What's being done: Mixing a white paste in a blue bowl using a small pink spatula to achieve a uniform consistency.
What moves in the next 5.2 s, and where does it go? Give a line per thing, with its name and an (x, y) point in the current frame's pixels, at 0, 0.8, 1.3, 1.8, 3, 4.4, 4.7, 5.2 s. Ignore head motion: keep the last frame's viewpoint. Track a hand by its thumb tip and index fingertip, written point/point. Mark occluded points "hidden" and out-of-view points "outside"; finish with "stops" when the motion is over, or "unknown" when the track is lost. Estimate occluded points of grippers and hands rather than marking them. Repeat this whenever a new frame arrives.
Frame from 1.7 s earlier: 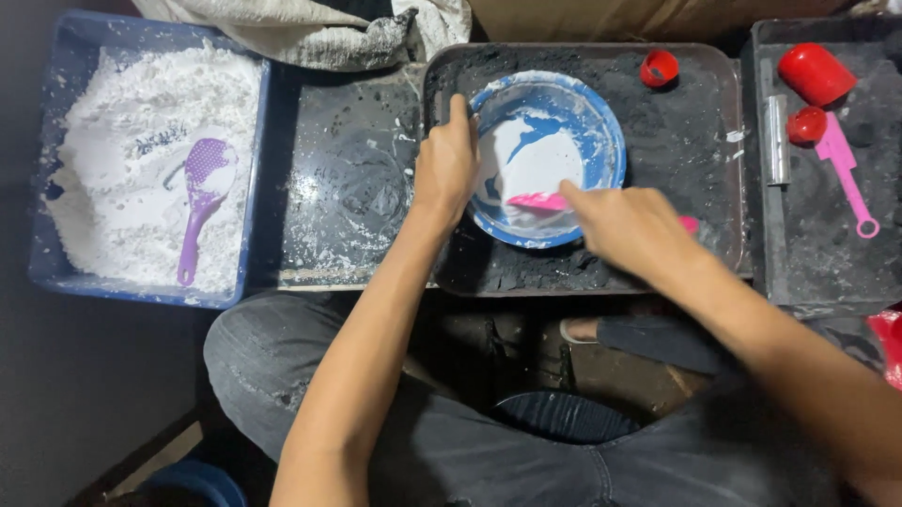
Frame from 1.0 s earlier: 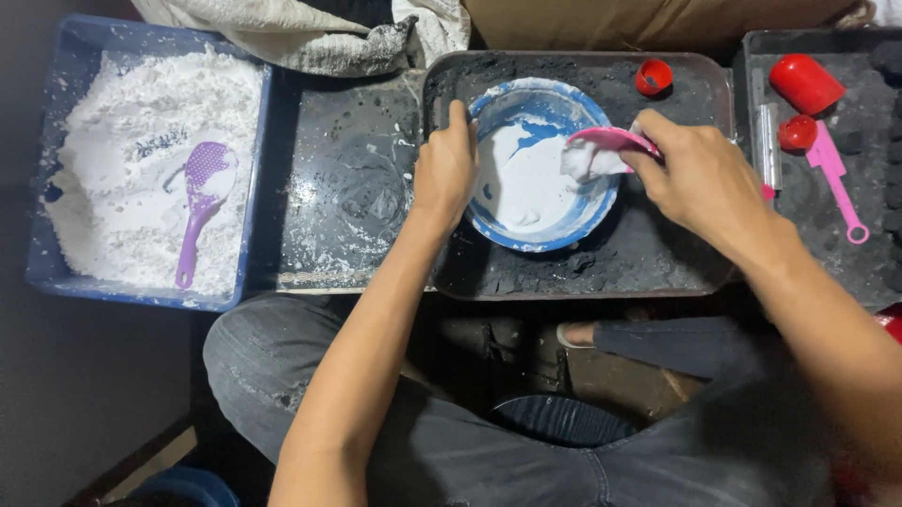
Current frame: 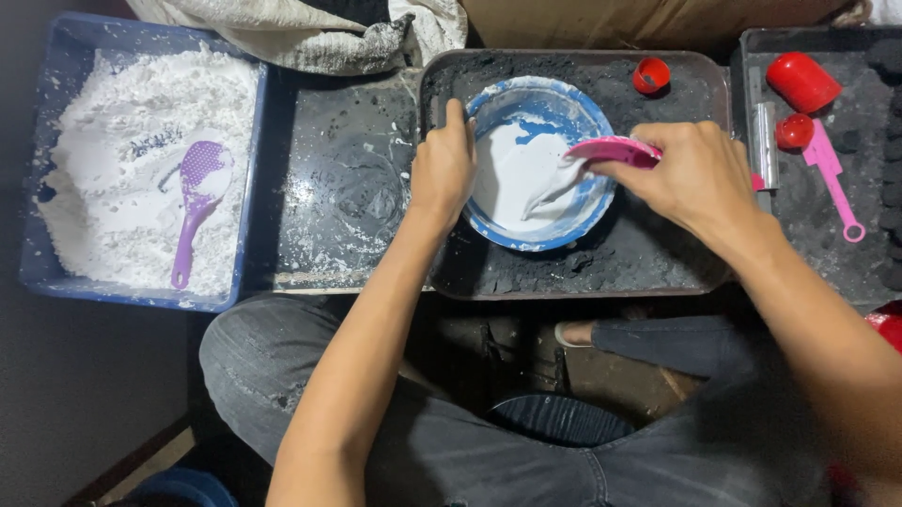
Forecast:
pink plastic spatula: (629, 151) (613, 137) (615, 143) (614, 142) (599, 156) (611, 134) (630, 98) (564, 124)
right hand: (595, 164)/(639, 183) (619, 144)/(635, 158) (593, 152)/(616, 176) (621, 137)/(619, 144) (564, 176)/(585, 173) (619, 153)/(623, 132) (650, 111)/(641, 86) (583, 126)/(580, 112)

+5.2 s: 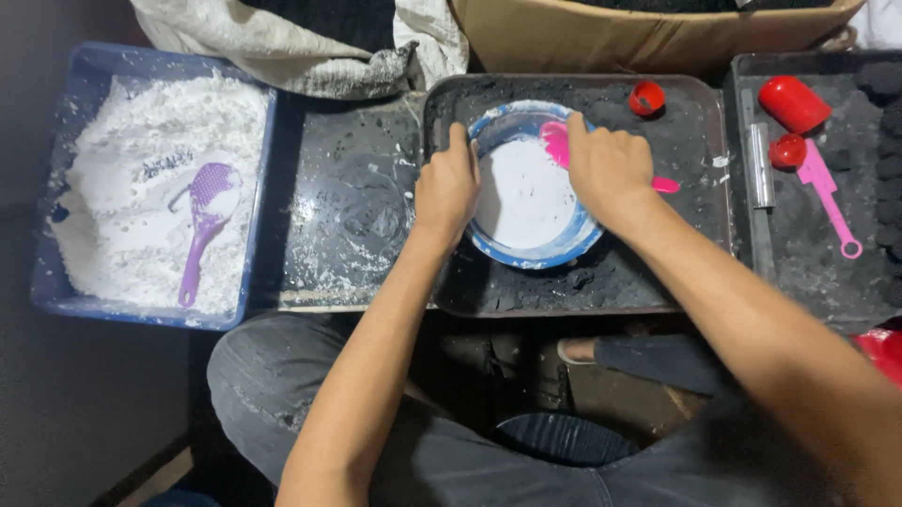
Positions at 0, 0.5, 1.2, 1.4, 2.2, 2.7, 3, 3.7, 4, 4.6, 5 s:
pink plastic spatula: (564, 146) (558, 155) (516, 188) (512, 196) (620, 171) (638, 147) (652, 132) (671, 122) stops
right hand: (582, 149)/(579, 135) (576, 165)/(574, 153) (512, 184)/(509, 182) (518, 201)/(508, 197) (629, 164)/(631, 154) (674, 155)/(643, 130) (696, 145)/(660, 115) (725, 140)/(678, 104) (722, 140)/(679, 108) (727, 135)/(685, 98) (726, 133)/(681, 101)

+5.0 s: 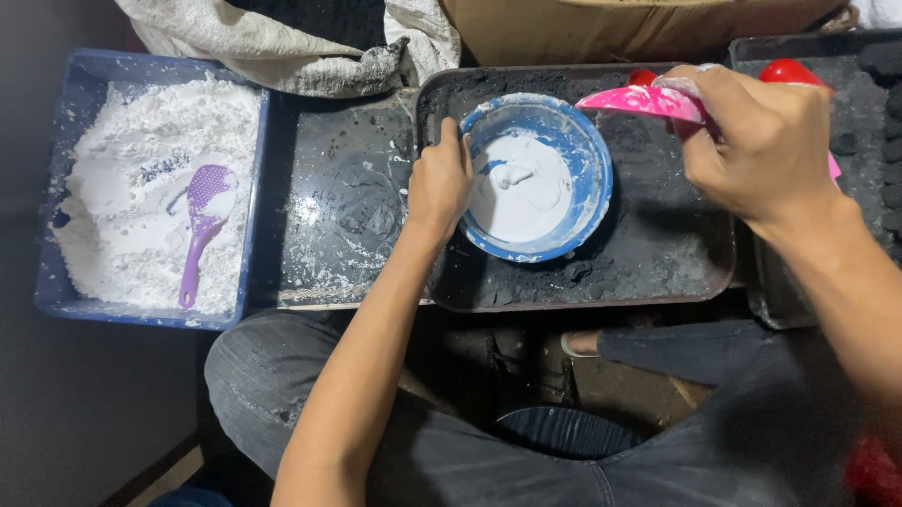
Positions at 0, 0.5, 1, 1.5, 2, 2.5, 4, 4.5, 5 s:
pink plastic spatula: (662, 103) (663, 103) (596, 123) (550, 141) (539, 187) (572, 143) (513, 187) (510, 209) (513, 202)
left hand: (464, 136)/(456, 145) (463, 137)/(455, 146) (464, 137)/(455, 145) (467, 142)/(459, 136) (465, 137)/(451, 125) (466, 141)/(455, 134) stops
right hand: (717, 115)/(670, 84) (716, 109)/(664, 86) (626, 129)/(615, 106) (575, 150)/(575, 144) (549, 201)/(547, 198) (600, 158)/(592, 143) (520, 191)/(529, 203) (529, 215)/(525, 217) (539, 211)/(516, 206)

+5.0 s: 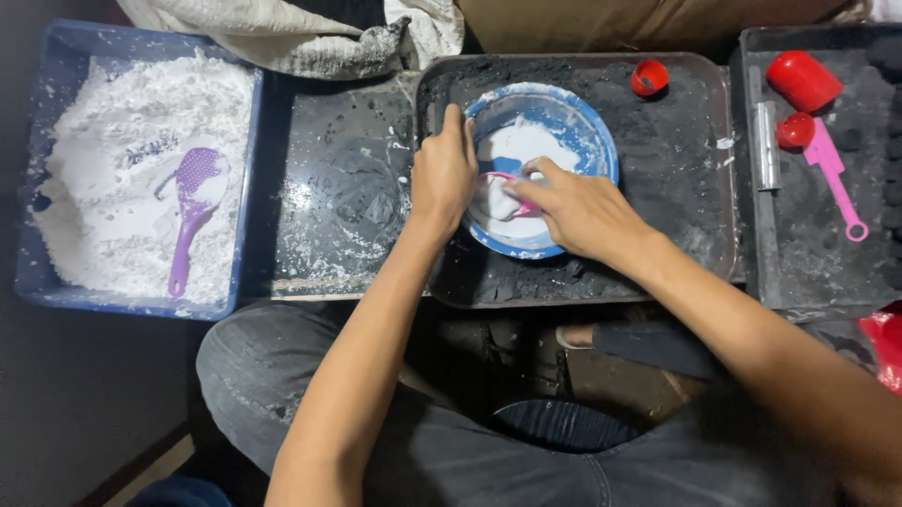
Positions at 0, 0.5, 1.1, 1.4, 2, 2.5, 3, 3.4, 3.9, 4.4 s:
right hand: (543, 204)/(519, 198) (535, 202)/(511, 205) (537, 207)/(512, 212) (535, 209)/(517, 219) (544, 215)/(520, 218) (549, 214)/(506, 209) (547, 215)/(506, 210) (541, 219)/(517, 219) (546, 210)/(523, 208) (558, 219)/(498, 199)

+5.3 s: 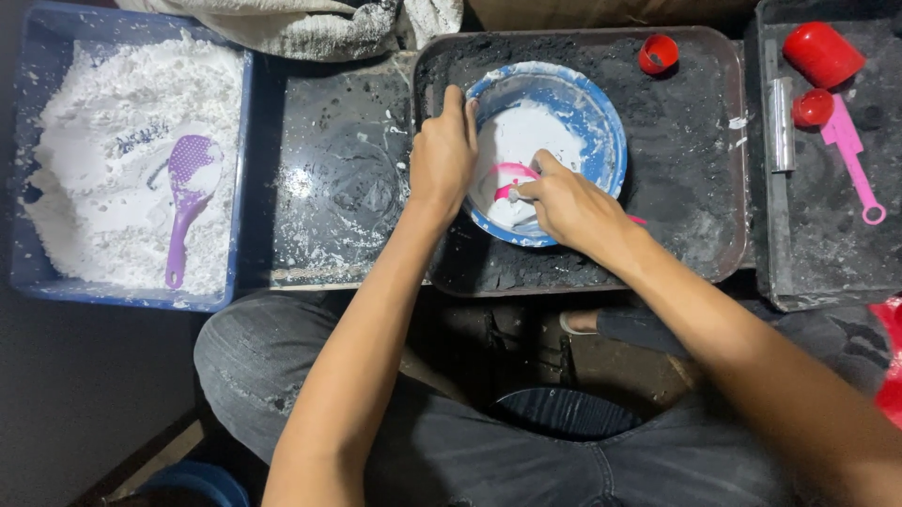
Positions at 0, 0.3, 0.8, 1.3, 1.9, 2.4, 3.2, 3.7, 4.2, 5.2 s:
pink plastic spatula: (516, 184) (515, 185) (513, 181) (532, 177) (530, 181) (526, 178) (536, 176) (538, 179) (535, 183) (569, 91)
left hand: (470, 104)/(464, 116) (469, 103)/(464, 115) (471, 102)/(463, 115) (471, 104)/(464, 114) (471, 105)/(462, 115) (466, 104)/(460, 115) (477, 105)/(466, 112) (479, 104)/(467, 115) (475, 104)/(461, 112) (494, 92)/(482, 94)
right hand: (543, 200)/(544, 216) (539, 195)/(532, 202) (549, 190)/(532, 189) (542, 193)/(546, 178) (516, 194)/(553, 184) (545, 179)/(539, 164) (536, 192)/(559, 198) (529, 200)/(551, 198) (551, 188)/(563, 186) (595, 117)/(586, 93)

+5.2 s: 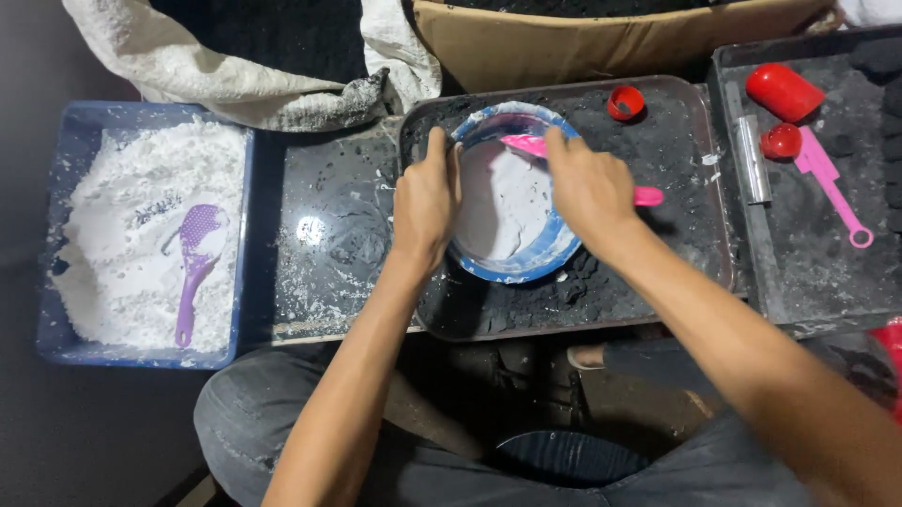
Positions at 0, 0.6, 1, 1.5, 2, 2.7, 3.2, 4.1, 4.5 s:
pink plastic spatula: (537, 146) (506, 158) (480, 203) (490, 184) (511, 190) (535, 130) (540, 169) (533, 213) (525, 223)
left hand: (465, 155)/(455, 156) (451, 160)/(445, 161) (452, 164)/(441, 168) (442, 160)/(434, 171) (447, 156)/(442, 162) (448, 151)/(440, 155) (455, 167)/(441, 169) (447, 165)/(437, 167) (447, 163)/(436, 170)
right hand: (565, 167)/(555, 146) (518, 176)/(520, 183) (499, 211)/(488, 207) (498, 229)/(487, 214) (534, 189)/(538, 140) (556, 132)/(564, 125) (571, 182)/(556, 167) (553, 229)/(554, 219) (540, 241)/(548, 234)

